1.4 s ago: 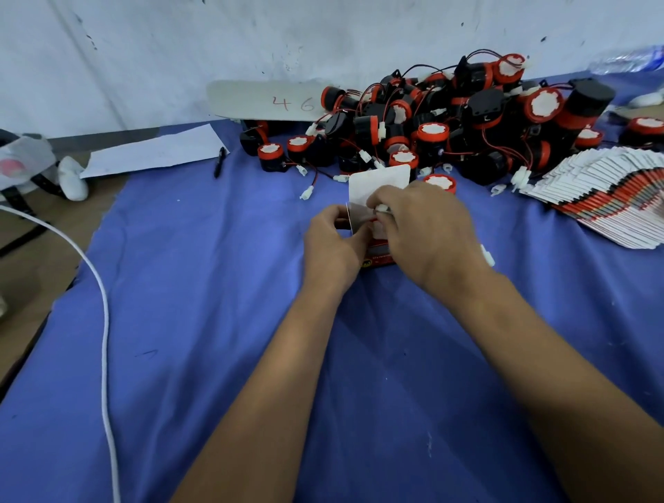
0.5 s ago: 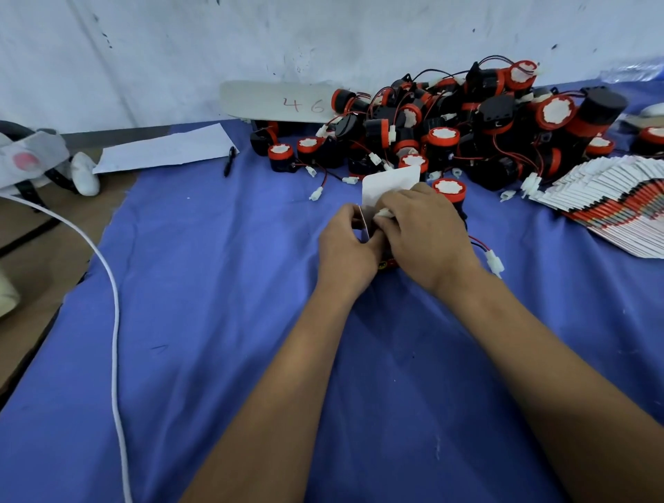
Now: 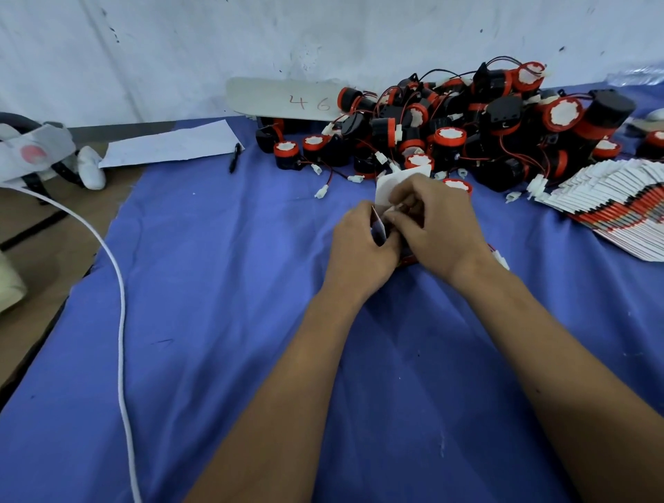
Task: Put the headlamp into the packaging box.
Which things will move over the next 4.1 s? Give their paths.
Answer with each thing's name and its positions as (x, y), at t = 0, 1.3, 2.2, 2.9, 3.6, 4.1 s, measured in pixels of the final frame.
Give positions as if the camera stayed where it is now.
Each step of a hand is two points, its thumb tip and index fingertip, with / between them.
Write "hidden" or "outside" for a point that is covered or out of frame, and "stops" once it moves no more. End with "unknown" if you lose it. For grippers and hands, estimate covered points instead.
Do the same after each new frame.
red packaging box: (396, 234) (396, 235) (395, 225) (408, 222) (416, 219) (390, 226)
red and black headlamp: hidden hidden (391, 228) (402, 226) (411, 224) hidden
left hand: (392, 231)/(379, 235) (400, 259)/(393, 231) (369, 255)/(371, 212) (379, 256)/(387, 208) (388, 211)/(397, 203) (372, 211)/(380, 197)
right hand: (392, 212)/(391, 204) (397, 241)/(395, 236) (443, 176)/(432, 183) (431, 203)/(413, 210) (432, 210)/(416, 191) (403, 219)/(397, 189)

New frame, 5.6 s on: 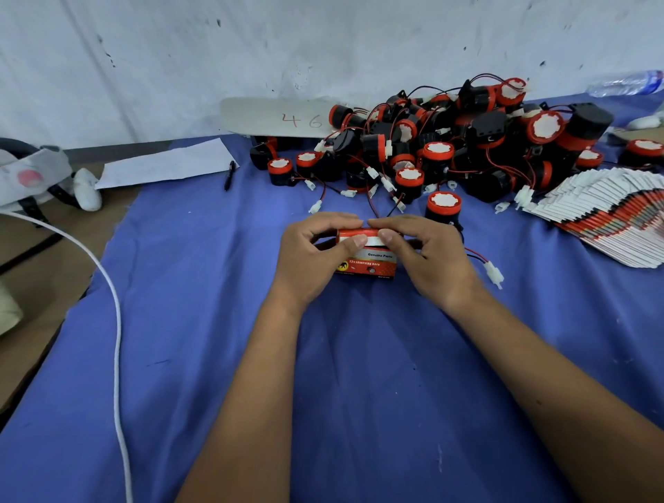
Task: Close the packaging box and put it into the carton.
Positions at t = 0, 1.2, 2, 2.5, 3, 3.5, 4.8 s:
red packaging box: (367, 253) (368, 256) (368, 255) (367, 254) (356, 257) (347, 252) (361, 252)
left hand: (357, 237)/(356, 224) (354, 253)/(355, 250) (353, 257)/(355, 247) (349, 263)/(355, 248) (348, 262)/(351, 250) (359, 280)/(338, 229) (347, 238)/(340, 217)
right hand: (385, 229)/(373, 219) (375, 248)/(385, 249) (385, 255)/(384, 249) (378, 263)/(387, 257) (366, 256)/(365, 250) (348, 259)/(340, 251) (362, 233)/(346, 209)

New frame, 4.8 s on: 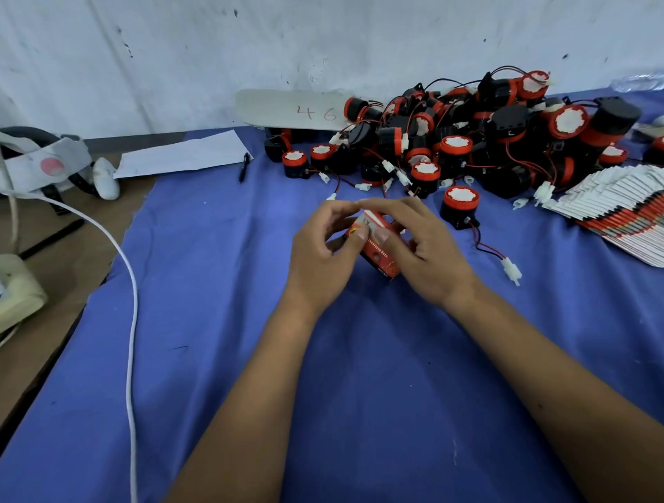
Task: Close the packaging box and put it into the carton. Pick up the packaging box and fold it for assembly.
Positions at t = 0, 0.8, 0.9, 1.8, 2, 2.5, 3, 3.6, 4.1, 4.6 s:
red packaging box: (378, 245) (398, 242) (396, 241) (425, 268) (422, 275) (379, 239) (372, 236) (595, 216) hidden hidden
left hand: (363, 230)/(357, 209) (409, 268)/(392, 208) (406, 266)/(389, 207) (427, 296)/(422, 232) (417, 266)/(416, 225) (368, 214)/(376, 209) (361, 228)/(369, 222) (593, 186)/(599, 168) unknown
right hand: (379, 225)/(364, 201) (407, 209)/(395, 200) (404, 213)/(393, 198) (404, 244)/(397, 230) (400, 250)/(399, 238) (403, 210)/(389, 191) (366, 260)/(360, 217) (648, 195)/(620, 184) unknown

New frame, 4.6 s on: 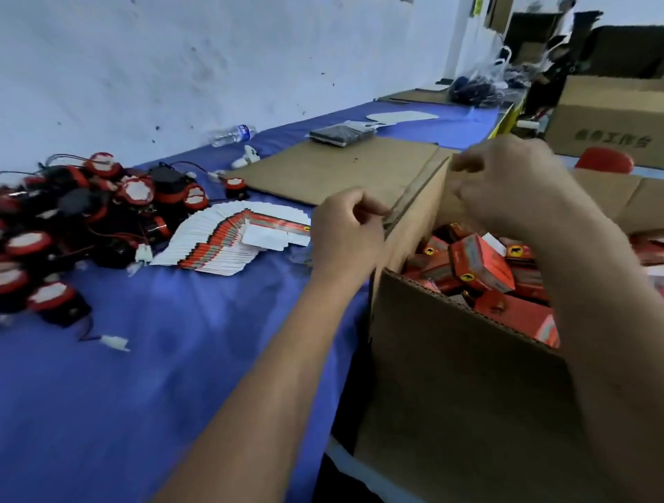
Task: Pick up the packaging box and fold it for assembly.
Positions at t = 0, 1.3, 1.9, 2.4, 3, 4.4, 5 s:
red packaging box: (276, 231) outside outside outside outside outside outside
left hand: (368, 222)/(388, 217) outside outside outside outside outside outside
right hand: (460, 180)/(454, 170) outside outside outside outside outside outside

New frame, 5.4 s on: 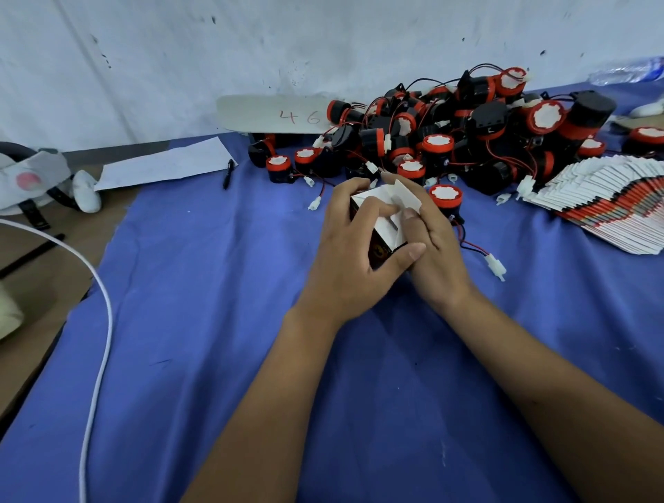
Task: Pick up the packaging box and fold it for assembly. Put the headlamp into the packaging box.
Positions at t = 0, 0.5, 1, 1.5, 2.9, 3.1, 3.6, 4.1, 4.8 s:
red packaging box: (384, 222) (378, 222) (378, 219) (377, 215) (390, 226) (387, 224) (392, 220) (379, 235) (339, 234)
red and black headlamp: (446, 200) (446, 200) (446, 200) (446, 200) (446, 200) (446, 200) (446, 200) (443, 202) (397, 225)
left hand: (413, 240)/(393, 215) (403, 247)/(369, 195) (393, 237)/(376, 191) (394, 233)/(388, 203) (403, 249)/(379, 193) (407, 249)/(377, 190) (391, 240)/(367, 208) (352, 231)/(340, 215) (309, 236)/(305, 216)
right hand: (406, 212)/(386, 179) (389, 211)/(383, 178) (392, 205)/(385, 176) (397, 204)/(384, 174) (388, 229)/(391, 187) (388, 226)/(394, 190) (390, 248)/(392, 215) (441, 211)/(435, 178) (397, 246)/(409, 208)

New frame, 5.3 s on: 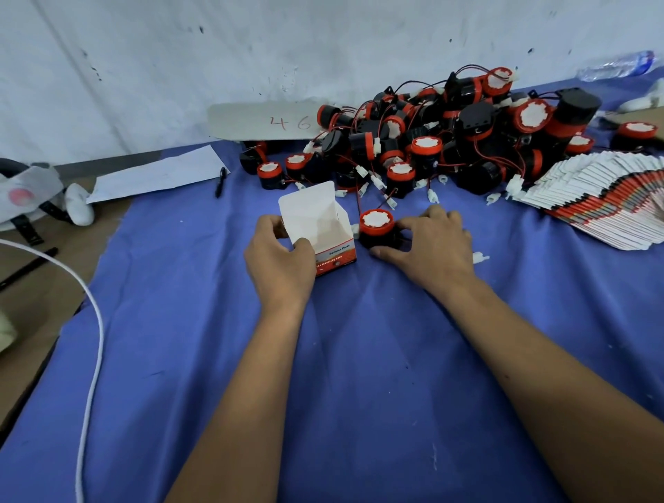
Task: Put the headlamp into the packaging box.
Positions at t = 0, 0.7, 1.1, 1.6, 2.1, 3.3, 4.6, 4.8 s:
red packaging box: (325, 241) (346, 258) (341, 260) (351, 258) (353, 255) (353, 253) (361, 248) (359, 249)
red and black headlamp: (378, 227) (333, 230) (341, 232) (341, 241) (342, 246) (348, 244) stops
left hand: (294, 243)/(289, 223) (325, 240)/(320, 226) (333, 252)/(333, 224) (340, 236)/(333, 219) (325, 249)/(327, 230) (327, 243)/(338, 223) (343, 235)/(334, 226) (341, 235)/(336, 227)
right hand: (371, 246)/(397, 230) (347, 244)/(362, 211) (363, 249)/(366, 214) (361, 249)/(362, 210) (385, 238)/(377, 219) (358, 225)/(371, 215) (389, 237)/(389, 239) (349, 236)/(364, 246)

